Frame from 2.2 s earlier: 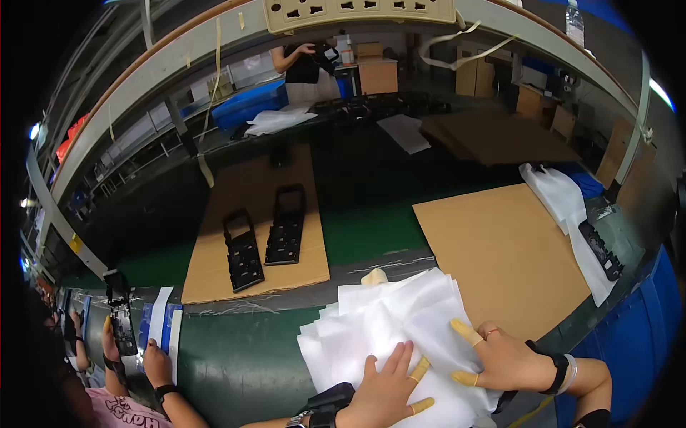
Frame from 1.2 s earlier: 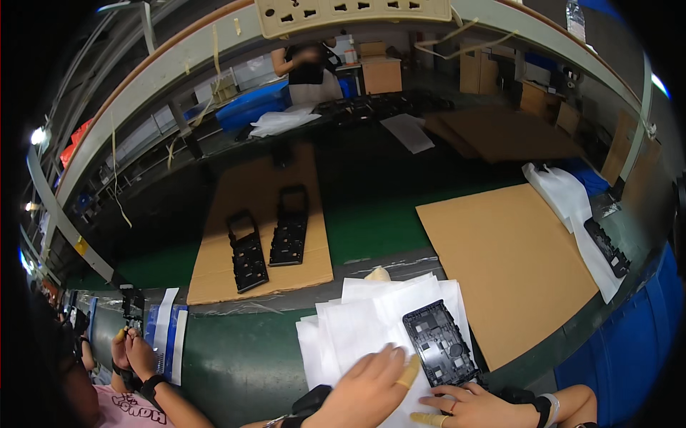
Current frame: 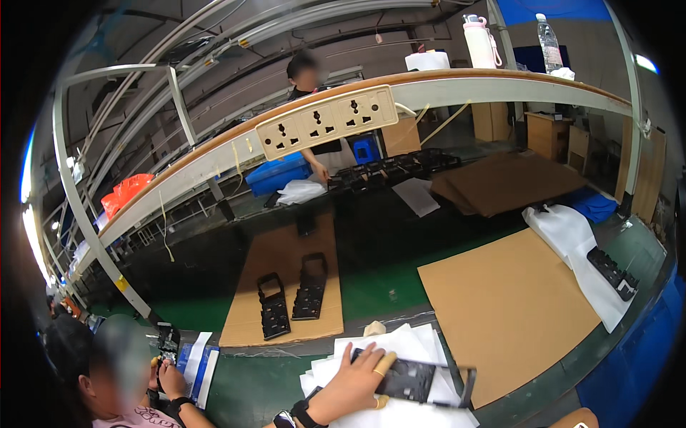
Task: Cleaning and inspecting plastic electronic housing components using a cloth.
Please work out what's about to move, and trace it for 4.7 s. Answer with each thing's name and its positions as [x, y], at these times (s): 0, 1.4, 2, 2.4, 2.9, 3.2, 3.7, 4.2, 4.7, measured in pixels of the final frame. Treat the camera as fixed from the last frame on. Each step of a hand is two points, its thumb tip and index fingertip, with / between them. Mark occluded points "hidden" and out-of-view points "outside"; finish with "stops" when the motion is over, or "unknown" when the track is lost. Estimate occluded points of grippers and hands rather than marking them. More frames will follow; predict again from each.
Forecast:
black plastic housing: [413, 382] hidden [288, 316] [275, 321] [266, 319] [260, 318] [276, 297] [287, 302] [287, 302]
right hand: outside outside outside outside outside outside outside outside [523, 388]/[525, 363]

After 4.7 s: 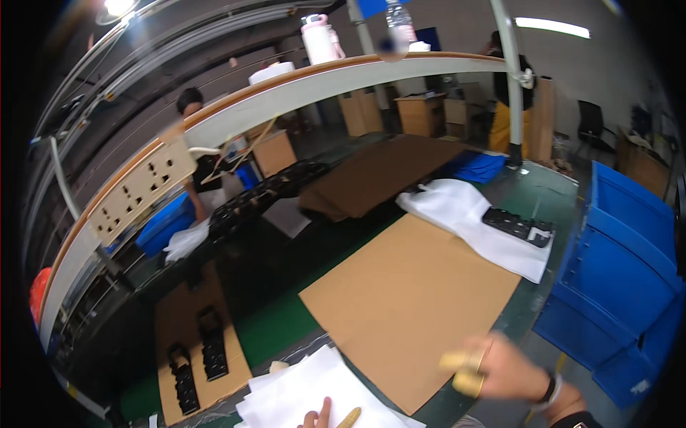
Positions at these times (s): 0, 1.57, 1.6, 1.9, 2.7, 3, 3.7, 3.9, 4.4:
black plastic housing: [519, 227] [519, 227] [519, 227] [523, 243] [505, 280] [473, 284] [462, 336] [455, 339] [458, 346]
right hand: [460, 382]/[449, 360] [479, 280]/[474, 272] [496, 241]/[493, 231] [513, 254]/[524, 236] [496, 271]/[498, 252] [495, 281]/[488, 264] [479, 332]/[474, 311] [483, 328]/[470, 320] [474, 339]/[475, 330]

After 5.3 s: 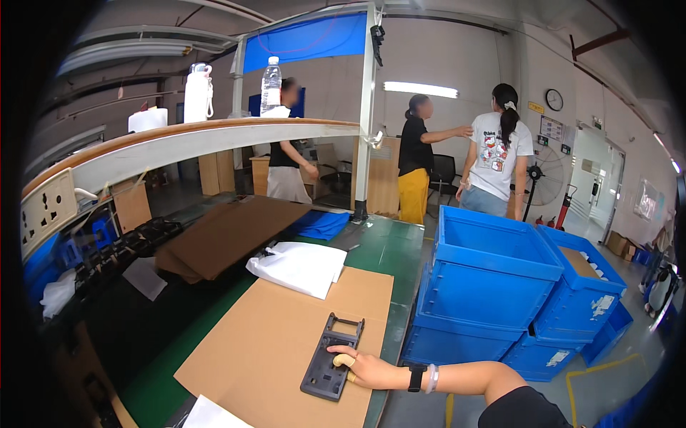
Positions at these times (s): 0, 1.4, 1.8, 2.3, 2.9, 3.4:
black plastic housing: [333, 358] [352, 368] [362, 364] [326, 388] [325, 390] [321, 369]
right hand: [348, 374]/[338, 364] [373, 390]/[363, 396] [373, 400]/[368, 408] [337, 396]/[315, 397] [347, 385]/[360, 383] [343, 361]/[340, 346]

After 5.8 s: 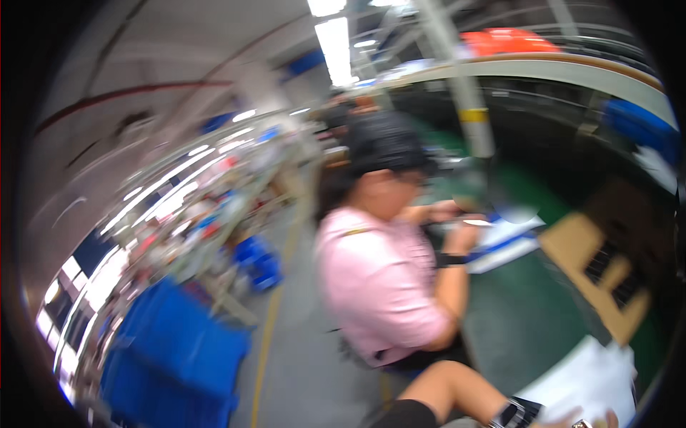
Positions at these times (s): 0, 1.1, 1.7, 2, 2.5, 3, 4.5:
left hand: outside outside outside outside outside outside/[571, 422] outside/[608, 416]

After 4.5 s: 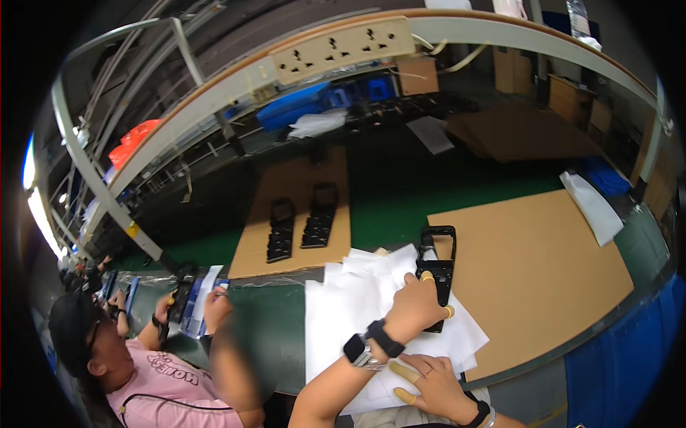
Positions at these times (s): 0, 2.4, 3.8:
black plastic housing: [435, 278] hidden [371, 342]
white foam wrapping sheet: [391, 321] [372, 315] [372, 315]
small beige cloth: [381, 253] hidden [464, 311]
left hand: [447, 312]/[425, 289] [214, 328]/[209, 326] [412, 380]/[414, 344]
right hand: [397, 394]/[399, 370] [472, 367]/[459, 335] [457, 315]/[463, 301]

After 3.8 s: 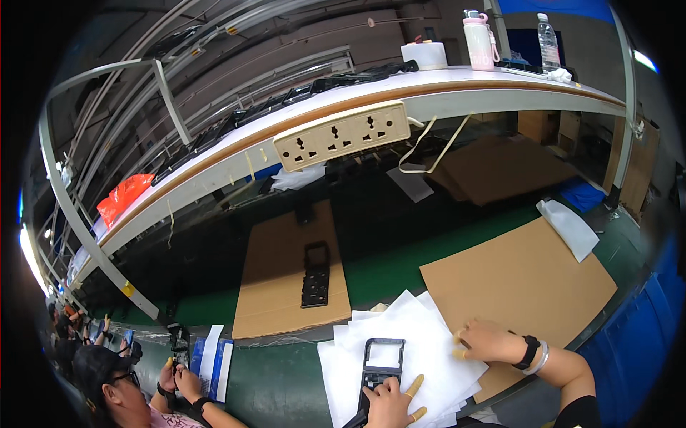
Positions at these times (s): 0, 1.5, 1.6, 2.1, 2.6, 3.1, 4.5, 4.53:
black plastic housing: [379, 383] [398, 381] [401, 383] [401, 385] [401, 383] [394, 381] stops
small beige cloth: [458, 345] [366, 364] [370, 361] [360, 362] [359, 356] [357, 362] [380, 350] [379, 349]
left hand: [420, 409]/[418, 379] [404, 425]/[394, 396] [404, 425]/[395, 398] outside/[400, 406] [388, 425]/[400, 400] [387, 422]/[397, 396] stops
right hand: [453, 349]/[456, 337] [401, 384]/[391, 376] [406, 383]/[396, 377] [404, 385]/[394, 375] [409, 385]/[406, 376] [398, 389]/[398, 371] [409, 373]/[394, 363] [407, 373]/[393, 364]

